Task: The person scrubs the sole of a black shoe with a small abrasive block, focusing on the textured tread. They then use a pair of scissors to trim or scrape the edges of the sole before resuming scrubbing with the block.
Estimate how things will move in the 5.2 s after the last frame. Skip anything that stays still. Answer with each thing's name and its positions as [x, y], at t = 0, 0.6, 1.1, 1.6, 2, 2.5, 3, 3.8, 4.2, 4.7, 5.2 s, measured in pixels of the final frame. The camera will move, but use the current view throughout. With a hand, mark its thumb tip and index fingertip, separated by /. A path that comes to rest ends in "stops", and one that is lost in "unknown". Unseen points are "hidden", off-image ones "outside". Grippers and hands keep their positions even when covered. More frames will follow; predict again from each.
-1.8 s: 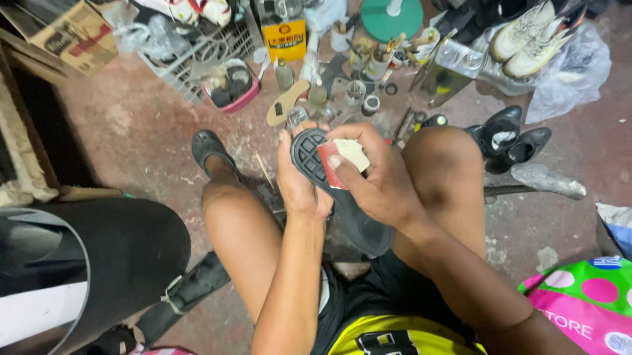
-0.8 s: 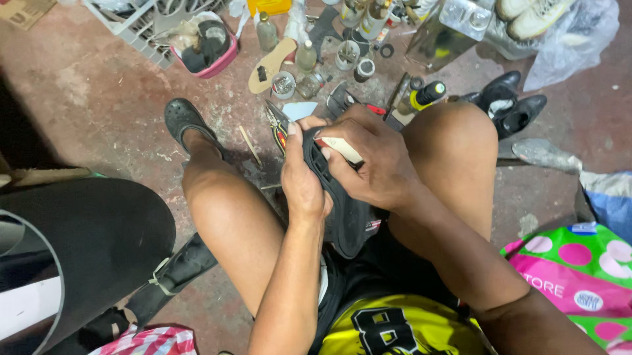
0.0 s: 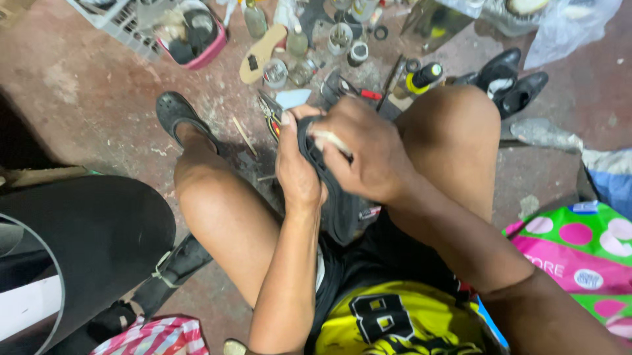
black rubber shoe sole: [334, 187] [329, 173] [333, 169] [331, 167] [328, 162] [318, 158] [327, 161] [333, 166] [315, 152] [335, 167] [325, 161]
red and cream abrasive block: [331, 141] [348, 155] [350, 141] [344, 145] [343, 140] [334, 148] [340, 136] [348, 133] [337, 156] [350, 139] [342, 137]
left hand: [282, 121]/[314, 120] [265, 119]/[299, 118] [271, 129]/[303, 117] [274, 136]/[306, 123] [283, 145]/[306, 126] [282, 144]/[306, 126] [283, 138]/[311, 122] [280, 141]/[310, 128] [282, 137]/[314, 123] [277, 138]/[308, 124] [284, 139]/[314, 124]
right hand: [322, 151]/[316, 136] [334, 158]/[329, 146] [336, 139]/[334, 131] [335, 139]/[334, 126] [333, 133]/[334, 125] [324, 146]/[321, 136] [327, 137]/[323, 125] [333, 133]/[334, 126] [325, 150]/[322, 143] [335, 132]/[337, 129] [326, 137]/[328, 128]

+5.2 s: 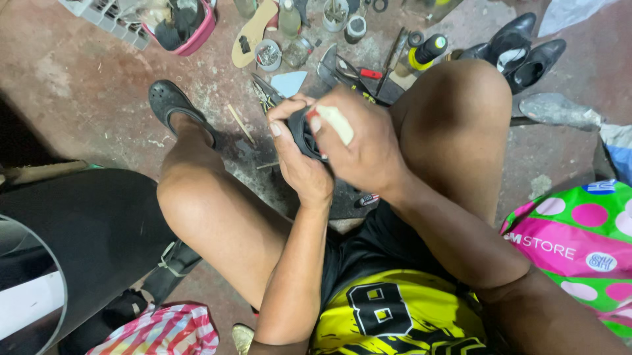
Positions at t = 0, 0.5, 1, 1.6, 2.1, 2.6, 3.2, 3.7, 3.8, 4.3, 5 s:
black rubber shoe sole: [316, 148] [328, 154] [326, 172] [320, 182] [271, 176] [321, 194] [331, 187] [241, 171] [245, 176] [268, 178] [272, 148]
red and cream abrasive block: [331, 122] [335, 122] [332, 122] hidden hidden [301, 119] [312, 137] [553, 60] [551, 60] [429, 59] [369, 58]
left hand: [270, 126]/[303, 107] [272, 125]/[302, 109] [255, 117]/[291, 110] [248, 126]/[283, 120] [217, 113]/[257, 116] [259, 123]/[287, 119] [267, 120]/[302, 115] [126, 141]/[184, 124] [133, 146]/[188, 129] [191, 142]/[224, 138] [228, 125]/[249, 122]
right hand: [314, 123]/[316, 113] [320, 123]/[320, 111] [321, 129]/[320, 114] [300, 137]/[299, 123] [296, 158]/[294, 144] [299, 138]/[293, 122] [300, 132]/[296, 120] [539, 51]/[536, 30] [536, 63]/[548, 43] [397, 134]/[399, 131] [361, 95]/[369, 80]

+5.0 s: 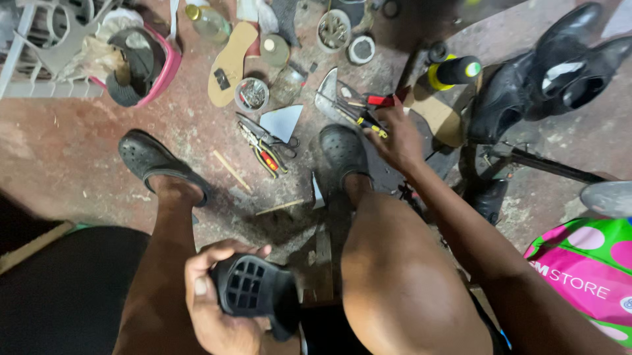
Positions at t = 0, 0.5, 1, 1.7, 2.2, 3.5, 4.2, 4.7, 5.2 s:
black rubber shoe sole: [259, 293] [265, 290] [272, 283] [277, 316] [315, 344] outside outside outside outside
large metal scissors: [269, 136] [269, 136] [270, 142] [327, 141] [480, 193] outside outside outside outside
left hand: [194, 280]/[225, 254] [190, 256]/[223, 239] [197, 253]/[217, 236] [241, 322]/[264, 274] [213, 276]/[250, 260] outside outside outside outside
right hand: [367, 132]/[377, 111] [292, 156]/[292, 134] [293, 153]/[296, 130] [374, 166]/[370, 165] [460, 202]/[456, 199] outside outside outside outside

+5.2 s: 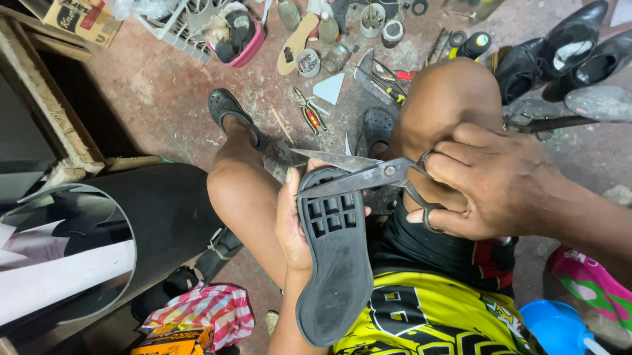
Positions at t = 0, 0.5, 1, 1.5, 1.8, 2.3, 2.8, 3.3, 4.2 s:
black rubber shoe sole: [336, 254] [329, 261] [330, 259] [332, 257] [329, 258] [328, 257] [326, 260] [332, 259] [338, 229]
large metal scissors: [385, 173] [377, 168] [382, 171] [386, 171] [392, 169] [396, 166] [404, 159] [404, 153] [383, 169]
left hand: [288, 172]/[336, 165] [292, 168]/[342, 170] [307, 170]/[357, 178] [315, 170]/[366, 180] [315, 173]/[359, 176] [328, 183]/[364, 174] [324, 179]/[370, 185] [328, 174]/[375, 184] [326, 216]/[343, 169]
right hand: [420, 212]/[435, 171] [435, 209]/[444, 177] [437, 211]/[449, 175] [435, 213]/[449, 172] [436, 212]/[454, 175] [442, 210]/[449, 172] [445, 218]/[454, 181] [437, 214]/[451, 178] [400, 213]/[395, 199]

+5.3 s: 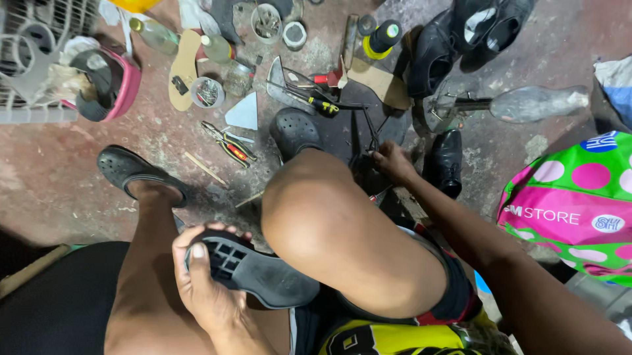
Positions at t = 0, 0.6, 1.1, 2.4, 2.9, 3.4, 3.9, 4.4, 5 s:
black rubber shoe sole: [252, 270] [259, 254] [249, 243] [327, 344] outside outside outside [292, 352] [310, 340]
red and cream abrasive block: [339, 76] [339, 71] [358, 78] [400, 259] [364, 268] [332, 287] [318, 288] [337, 283] [329, 258]
large metal scissors: [365, 138] [345, 116] [345, 116] hidden hidden hidden hidden hidden hidden
left hand: [199, 245]/[201, 230] [193, 250]/[207, 228] [185, 239]/[208, 216] [236, 282]/[281, 261] [255, 317]/[287, 278] [265, 309]/[292, 273] [270, 314]/[294, 276] [226, 294]/[268, 268] [266, 270]/[292, 245]
right hand: [370, 151]/[378, 150] [341, 71]/[356, 62] [354, 78]/[351, 73] [411, 242]/[367, 226] [358, 256]/[360, 238] [307, 267]/[316, 257] [293, 272]/[300, 267] [318, 277]/[333, 254] [310, 252]/[310, 248]

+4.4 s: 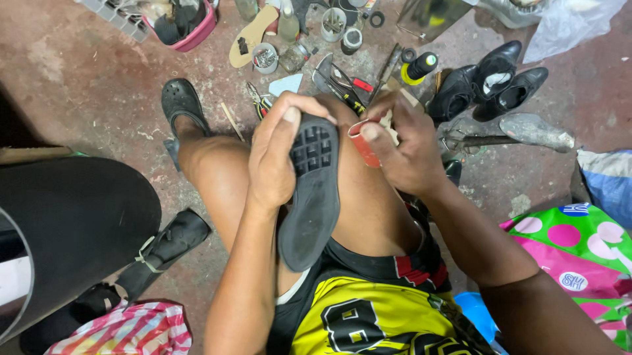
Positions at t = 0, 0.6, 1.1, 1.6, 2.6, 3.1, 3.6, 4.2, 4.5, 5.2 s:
black rubber shoe sole: [313, 192] [329, 189] [325, 195] [324, 196] [326, 194] [336, 192] [330, 197] [330, 195] [333, 191] [324, 193]
red and cream abrasive block: [373, 138] [373, 118] [382, 125] [376, 146] [365, 99] [360, 101] [374, 97] [349, 112] [334, 88] [360, 123]
left hand: [293, 112]/[322, 117] [328, 106]/[345, 110] [326, 116]/[345, 121] [321, 114]/[340, 117] [314, 111]/[334, 118] [324, 112]/[337, 116] [310, 112]/[338, 119] [297, 112]/[324, 115] [297, 113]/[327, 112] [283, 117]/[331, 121]
right hand: [361, 129]/[372, 127] [355, 121]/[363, 106] [362, 117]/[368, 108] [360, 130]/[366, 126] [358, 74]/[362, 76] [358, 91]/[364, 86] [367, 74]/[369, 78] [343, 94]/[350, 89] [330, 79]/[334, 76] [352, 101]/[359, 101]

